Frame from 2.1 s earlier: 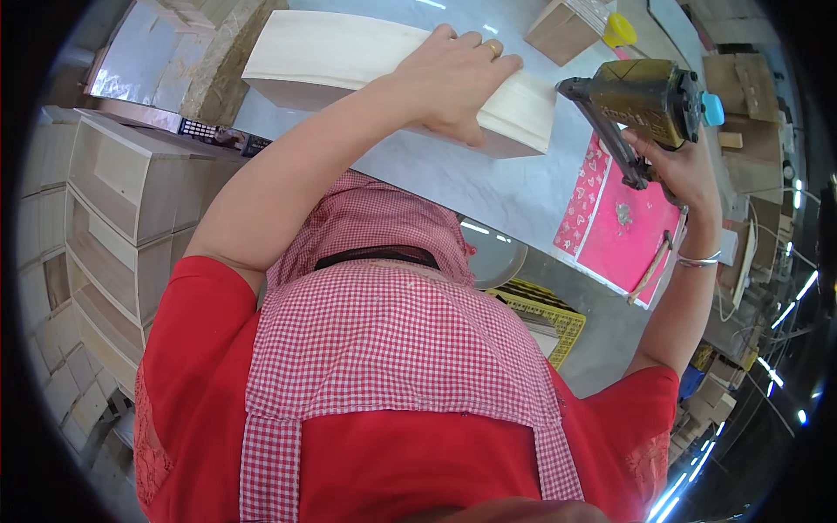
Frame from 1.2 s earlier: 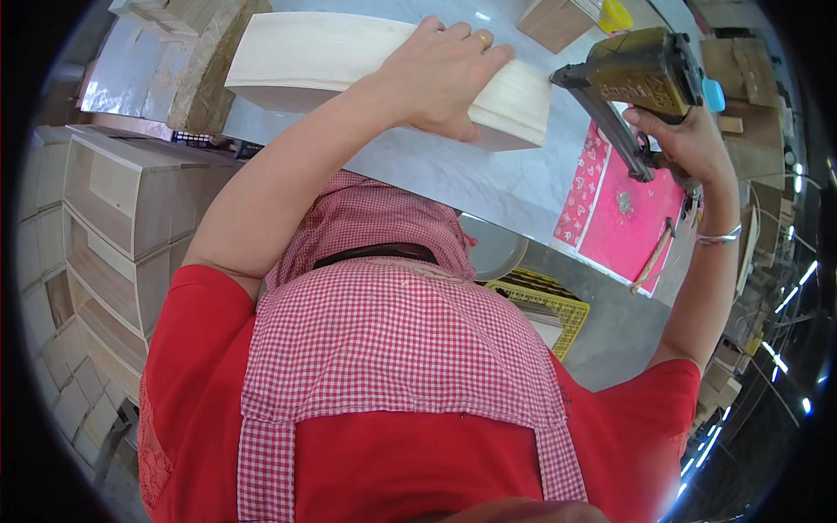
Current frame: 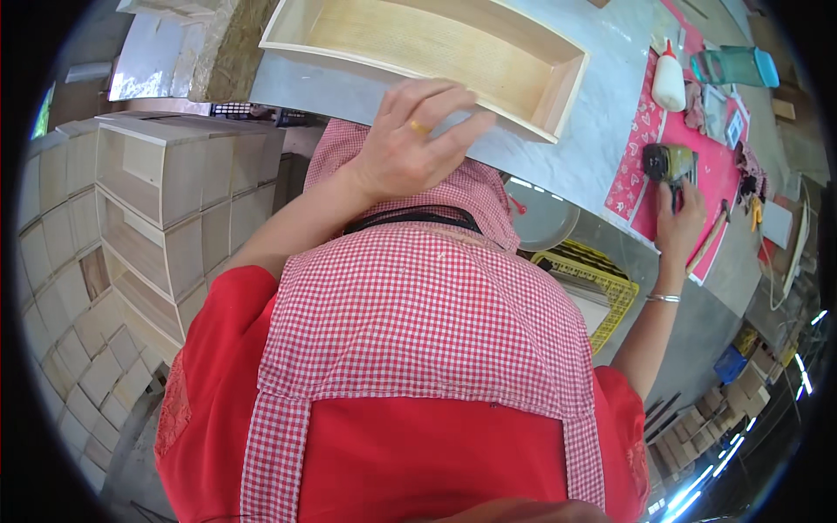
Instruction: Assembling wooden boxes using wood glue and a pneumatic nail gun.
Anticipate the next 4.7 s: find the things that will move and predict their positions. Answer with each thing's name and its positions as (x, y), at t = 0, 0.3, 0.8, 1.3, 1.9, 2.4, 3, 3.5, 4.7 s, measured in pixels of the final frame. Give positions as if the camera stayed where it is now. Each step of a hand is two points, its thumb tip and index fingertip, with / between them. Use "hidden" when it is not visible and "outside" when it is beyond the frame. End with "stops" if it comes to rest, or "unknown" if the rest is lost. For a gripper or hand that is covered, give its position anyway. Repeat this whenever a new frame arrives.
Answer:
open wooden box: (429, 55) (429, 55) (430, 52) (406, 42) outside (129, 334) (196, 357) (192, 351) hidden
left hand: (464, 141)/(483, 118) (447, 147)/(450, 86) (519, 128)/(566, 28) (515, 132)/(565, 45) (406, 105)/(341, 59) (138, 391)/(128, 384) (195, 378)/(196, 367) (198, 370)/(193, 361) (416, 35)/outside
right hand: (665, 183)/(687, 168) (557, 146)/(613, 62) (537, 139)/(595, 40) (544, 139)/(581, 37) outside/(520, 1) (180, 172)/(135, 135) (262, 121)/(238, 92) (305, 139)/(287, 109) outside/(642, 5)

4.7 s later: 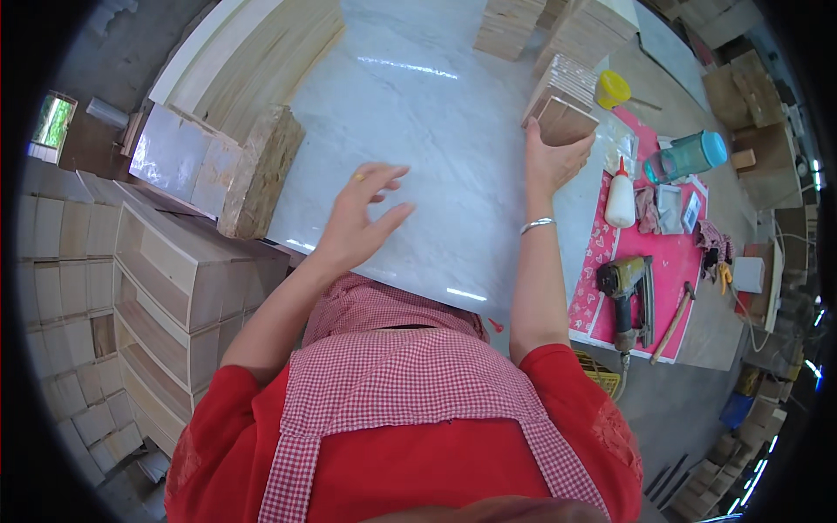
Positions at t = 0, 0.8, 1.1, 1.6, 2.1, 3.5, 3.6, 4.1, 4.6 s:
small wooden end panel: (566, 124) (457, 179) (445, 183) (468, 191) (505, 209) (487, 247) (478, 245) (451, 231) (452, 233)
long wooden side plank: hidden hidden hidden hidden hidden (309, 192) (311, 191) (344, 207) (351, 208)
left hand: (403, 208)/(404, 168) (444, 195)/(485, 153) (416, 195)/(479, 155) (448, 229)/(480, 168) (390, 64)/(382, 73) (403, 248)/(426, 184) (404, 247)/(427, 187) (428, 265)/(459, 193) (430, 264)/(459, 193)
right hand: (530, 123)/(594, 133) (456, 257)/(484, 199) (451, 235)/(508, 172) (433, 216)/(498, 156) (482, 225)/(537, 173) (463, 276)/(504, 218) (459, 273)/(497, 212) (438, 265)/(464, 196) (440, 263)/(462, 198)

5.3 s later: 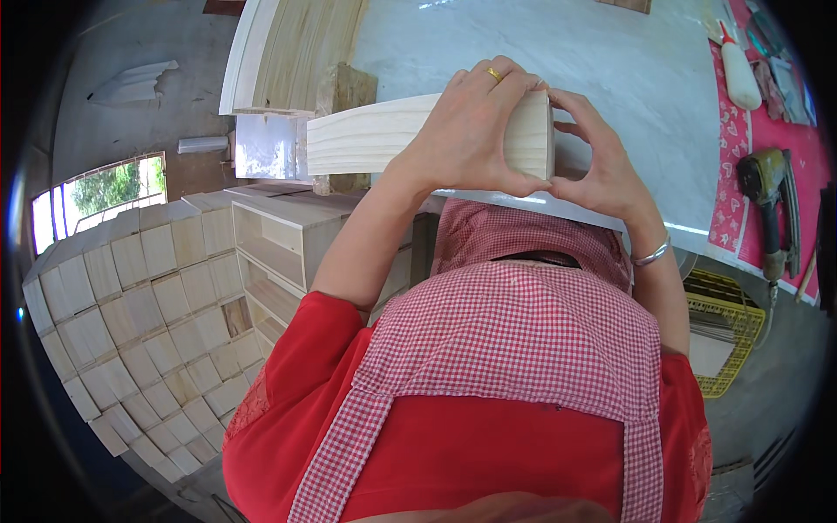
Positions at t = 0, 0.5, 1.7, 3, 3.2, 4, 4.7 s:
pneumatic nail gun: (770, 199) (770, 199) (772, 177) (657, 161) (639, 161) (637, 61) (778, 126)
small wooden end panel: (551, 137) (547, 137) hidden (536, 173) (535, 173) (544, 171) (546, 145)
long wooden side plank: (425, 133) (425, 134) (421, 124) (436, 120) (432, 120) (431, 118) (418, 129)
left hand: (531, 174)/(537, 86) (534, 173)/(537, 87) (550, 160)/(549, 82) (550, 155)/(530, 84) (552, 157)/(541, 78) (561, 156)/(548, 79) (509, 137)/(484, 44)
right hand: (547, 178)/(547, 91) (532, 237)/(552, 141) (771, 204)/(781, 187) (680, 206)/(683, 146) (662, 212)/(660, 144) (660, 112)/(662, 56) (775, 159)/(785, 143)

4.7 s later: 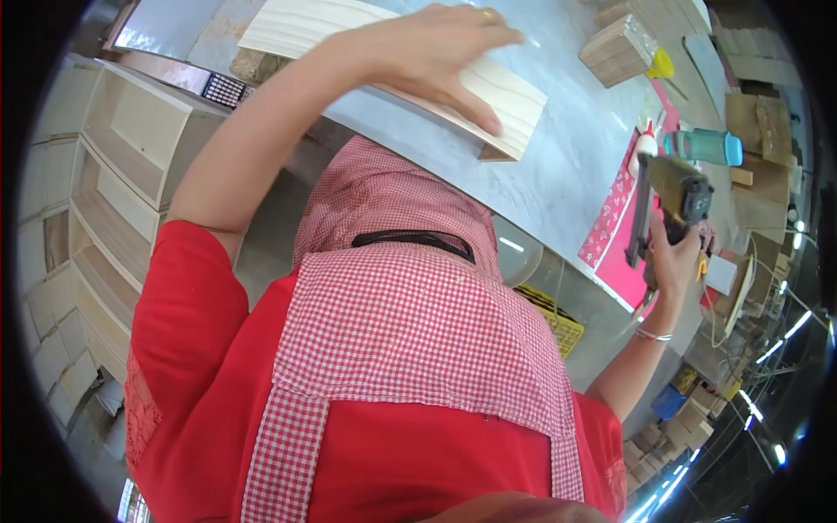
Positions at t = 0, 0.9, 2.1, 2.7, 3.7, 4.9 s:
pneumatic nail gun: (670, 199) (660, 279) (641, 261) (636, 251) (649, 259) (654, 272)
left hand: (490, 112)/(520, 36) (596, 297)/(598, 284) (553, 304)/(534, 294) (552, 302)/(537, 292) (548, 312)/(536, 290) (561, 259)/(581, 245)
right hand: (656, 216)/(666, 210) (630, 280)/(631, 277) (666, 180)/(667, 189) (631, 232)/(638, 226) (605, 228)/(622, 222) (637, 278)/(639, 276)

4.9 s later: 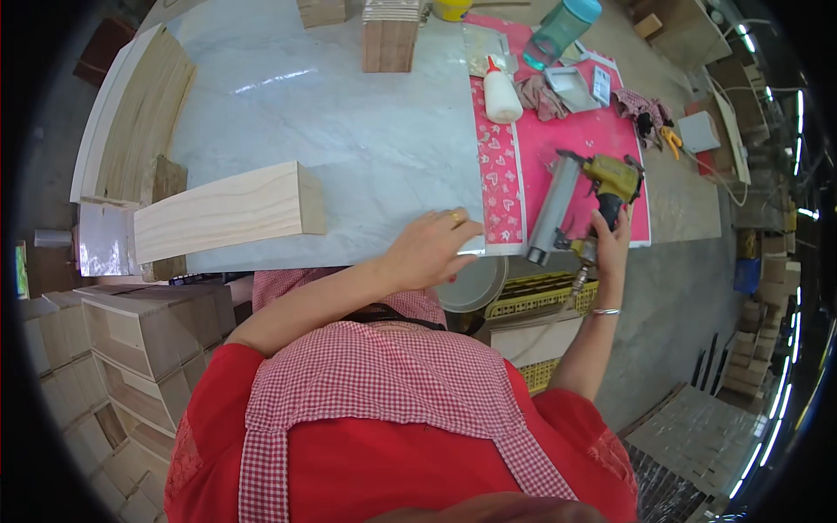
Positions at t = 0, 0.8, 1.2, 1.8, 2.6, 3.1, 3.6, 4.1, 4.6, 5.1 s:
white and blue F15 nail carton: (572, 89) (574, 85) (554, 221) (491, 199) (461, 212) (444, 207) (437, 201) (425, 198) (434, 189) (430, 196)
left hand: (472, 259)/(480, 233) (434, 255)/(436, 230) (446, 242)/(446, 213) (485, 198)/(501, 179) (441, 207)/(434, 197) (422, 163)/(417, 156) (415, 159)/(406, 143) (394, 176)/(371, 151) (401, 221)/(400, 189) (446, 241)/(435, 206)
right hand: (593, 211)/(599, 206) (583, 113)/(588, 100) (597, 180)/(598, 181) (545, 171)/(540, 166) (471, 217)/(477, 204) (470, 156)/(487, 153) (466, 157)/(490, 147) (430, 196)/(435, 159) (419, 207)/(420, 166) (422, 220)/(419, 177)

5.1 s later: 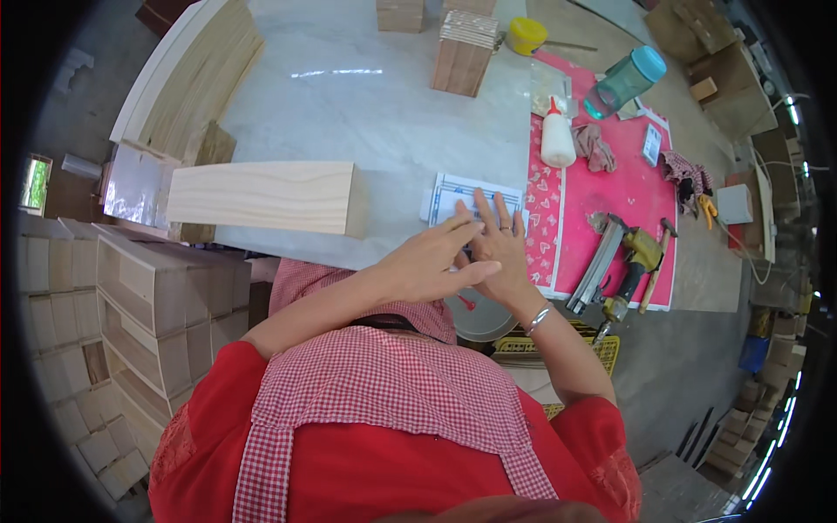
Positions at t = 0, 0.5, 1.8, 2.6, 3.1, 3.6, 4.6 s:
glue-stained flat sheet: (551, 89) (551, 89) (635, 52) (290, 284) (273, 242) hidden hidden
white glue bottle with red nozzle: (557, 137) (557, 137) (557, 137) (557, 137) (557, 137) (565, 133) (579, 125)
left hand: (479, 272)/(474, 237) (457, 278)/(462, 233) (460, 273)/(469, 224) (267, 332)/(279, 311) (277, 217)/(283, 203) (290, 245)/(294, 240) (545, 184)/(536, 168)
right hand: (458, 247)/(465, 205) (575, 117)/(582, 123) (674, 114)/(669, 123) (267, 283)/(266, 267) (350, 258)/(345, 247) (478, 214)/(481, 197) (562, 141)/(591, 133)

